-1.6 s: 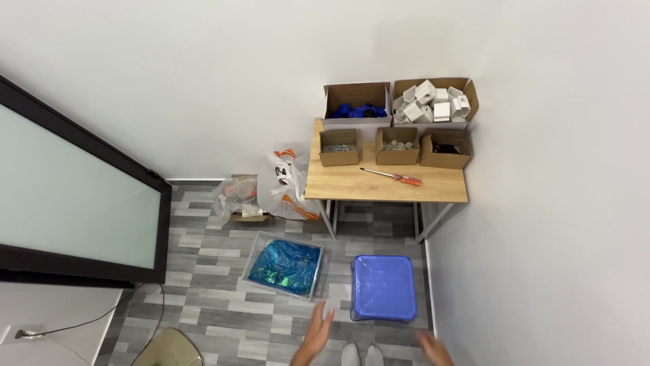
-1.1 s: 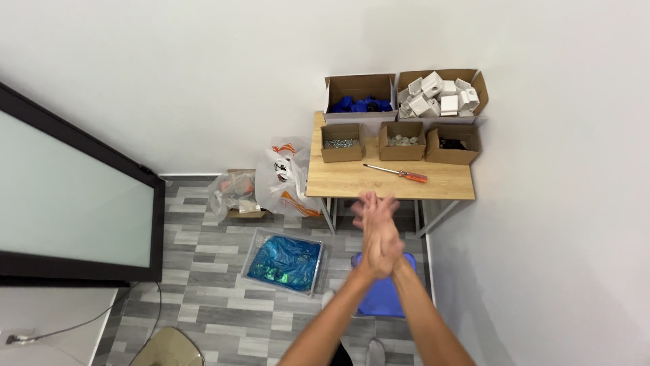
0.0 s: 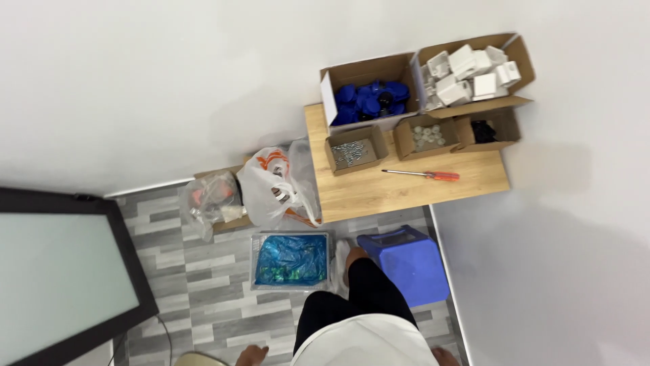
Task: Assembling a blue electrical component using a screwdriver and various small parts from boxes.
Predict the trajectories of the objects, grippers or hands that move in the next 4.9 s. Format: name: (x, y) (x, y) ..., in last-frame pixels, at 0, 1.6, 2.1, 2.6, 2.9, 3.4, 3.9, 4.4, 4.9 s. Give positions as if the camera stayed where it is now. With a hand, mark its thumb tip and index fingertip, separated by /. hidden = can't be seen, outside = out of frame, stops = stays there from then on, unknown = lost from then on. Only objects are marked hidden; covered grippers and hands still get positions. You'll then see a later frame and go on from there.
blue socket with black core: (385, 99) (385, 99) (385, 99) (385, 99) (385, 99) (385, 99) (361, 118) (344, 174) (364, 219)
right hand: (427, 333)/(423, 338) (364, 283)/(366, 287) unknown

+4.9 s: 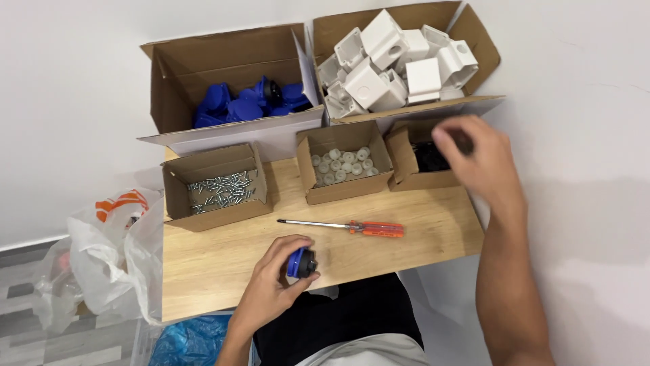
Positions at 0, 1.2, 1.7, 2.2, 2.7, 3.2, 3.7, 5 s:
blue socket with black core: (302, 263) (301, 261) (304, 257) (304, 253) stops
black square gasket: hidden hidden (450, 135) (441, 149) (357, 232) (334, 240) (322, 254) (307, 249)
left hand: (317, 276)/(312, 244) (324, 273)/(307, 247) (325, 268)/(309, 246) (325, 268)/(309, 239) (325, 269)/(304, 233) (326, 270)/(294, 226) (318, 276)/(296, 236) (322, 270)/(295, 233)
right hand: (435, 140)/(436, 137) (448, 150)/(446, 147) (444, 134)/(447, 132) (457, 149)/(458, 139) (374, 233)/(371, 227) (347, 246)/(345, 241) (338, 245)/(334, 235) (324, 244)/(318, 233)

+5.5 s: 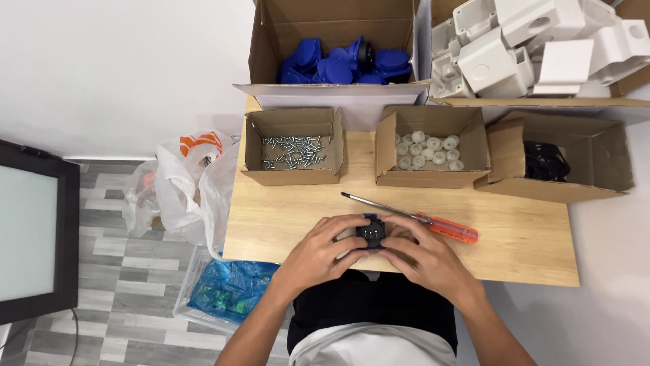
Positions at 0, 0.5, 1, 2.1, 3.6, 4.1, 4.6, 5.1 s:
left hand: (366, 251)/(367, 247) (363, 256)/(363, 252) (357, 252)/(361, 254) (373, 248)/(359, 225) (374, 244)/(368, 241) (367, 244)/(372, 227) (370, 235)/(372, 234) (371, 235)/(371, 234)
right hand: (384, 250)/(381, 245) (385, 255)/(383, 248) (388, 252)/(381, 249) (395, 246)/(389, 245) (394, 239)/(389, 236) (391, 231)/(386, 227) (392, 233)/(390, 234) (392, 233)/(390, 232)

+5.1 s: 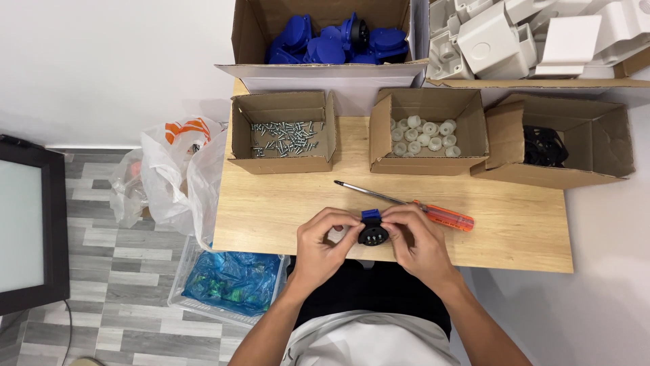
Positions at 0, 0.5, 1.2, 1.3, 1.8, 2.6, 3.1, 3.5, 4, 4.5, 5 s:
blue socket with black core: (372, 228) (373, 228) (366, 237) (366, 239) (367, 241) (360, 232) (349, 224) (349, 225) (350, 229) (301, 222) (309, 218)
black square gasket: (372, 229) (374, 229) (366, 237) (366, 239) (367, 241) (361, 232) (352, 224) (351, 225) (351, 229) (302, 222) (313, 217)
white plastic housing: (487, 44) (487, 44) (487, 44) (487, 44) (487, 44) (487, 44) (487, 44) (487, 44) (557, 2) (413, 235) (361, 230)
left hand: (363, 225)/(363, 223) (377, 245)/(372, 213) (377, 260)/(369, 216) (377, 260)/(369, 216) (377, 264)/(367, 220) (372, 243)/(368, 207) (360, 238)/(353, 194) (361, 240)/(348, 194) (362, 241)/(351, 195) (308, 230)/(307, 191) (306, 229)/(302, 188)
right hand: (385, 222)/(382, 221) (386, 221)/(388, 214) (382, 232)/(374, 227) (383, 234)/(373, 229) (384, 240)/(374, 233) (388, 244)/(377, 233) (394, 238)/(385, 229) (531, 36)/(540, 22) outside/(591, 3) (409, 252)/(436, 240) (360, 257)/(376, 244)

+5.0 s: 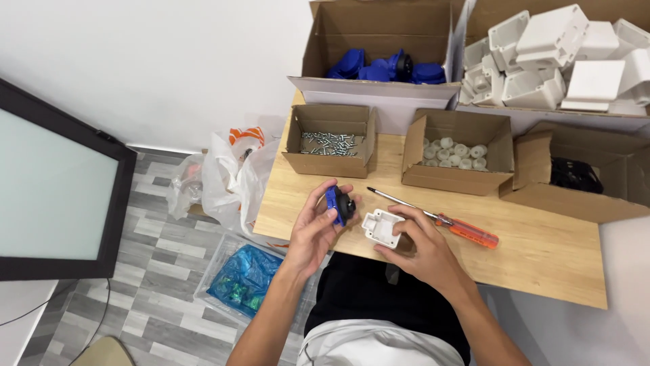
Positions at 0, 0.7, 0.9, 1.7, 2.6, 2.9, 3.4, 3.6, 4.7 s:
blue socket with black core: (339, 205) (380, 221) (385, 220) (381, 221) (385, 222) (386, 222) (386, 224) (387, 223) (375, 210)
white plastic housing: (384, 228) (386, 230) (386, 232) (383, 232) (384, 232) (385, 232) (385, 229) (386, 228) (375, 215)
left hand: (335, 213)/(336, 181) (392, 218)/(377, 196) (390, 236)/(382, 194) (385, 242)/(384, 204) (393, 242)/(392, 214) (392, 240)/(390, 221) (382, 244)/(391, 221) (384, 243)/(390, 222) (371, 236)/(385, 207)
right hand: (380, 249)/(396, 237) (381, 235)/(400, 210) (383, 240)/(403, 206) (387, 243)/(395, 208) (386, 246)/(394, 205) (388, 246)/(395, 205) (399, 250)/(393, 199) (428, 188)/(424, 161) (453, 150)/(445, 135)

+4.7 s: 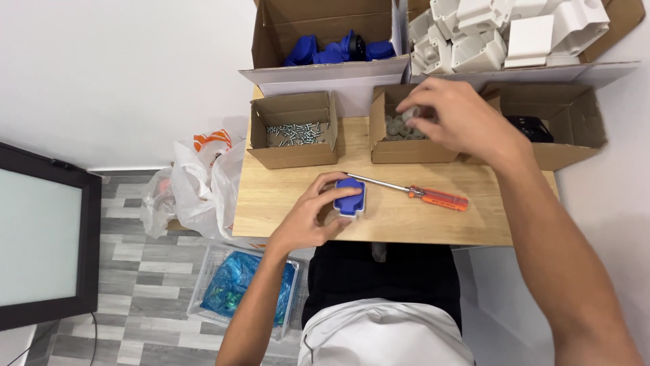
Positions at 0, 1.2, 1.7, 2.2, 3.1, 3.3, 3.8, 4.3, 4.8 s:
blue socket with black core: (349, 196) (351, 199) (352, 201) (349, 209) (351, 214) (352, 220) (349, 220) (345, 213) (348, 202)
white plastic housing: (351, 201) (365, 203) (364, 205) (363, 204) (364, 202) (363, 205) (361, 209) (354, 214) (351, 208)
small translucent white cap: (410, 116) (386, 196) (377, 202) (377, 206) (380, 209) (380, 211) (374, 215) (368, 210) hidden
left hand: (349, 222)/(358, 192) (371, 217)/(350, 177) (372, 219)/(352, 179) (369, 224)/(350, 186) (368, 222)/(355, 195) (366, 222)/(356, 204) (366, 228)/(349, 199) (363, 226)/(349, 191) (359, 218)/(358, 182)
right hand: (414, 127)/(405, 113) (385, 206)/(381, 194) (378, 209)/(373, 200) (372, 214)/(377, 203) (380, 212)/(382, 205) (379, 208)/(382, 214) (374, 212)/(382, 217) (397, 210)/(403, 217) (418, 209)/(430, 194)

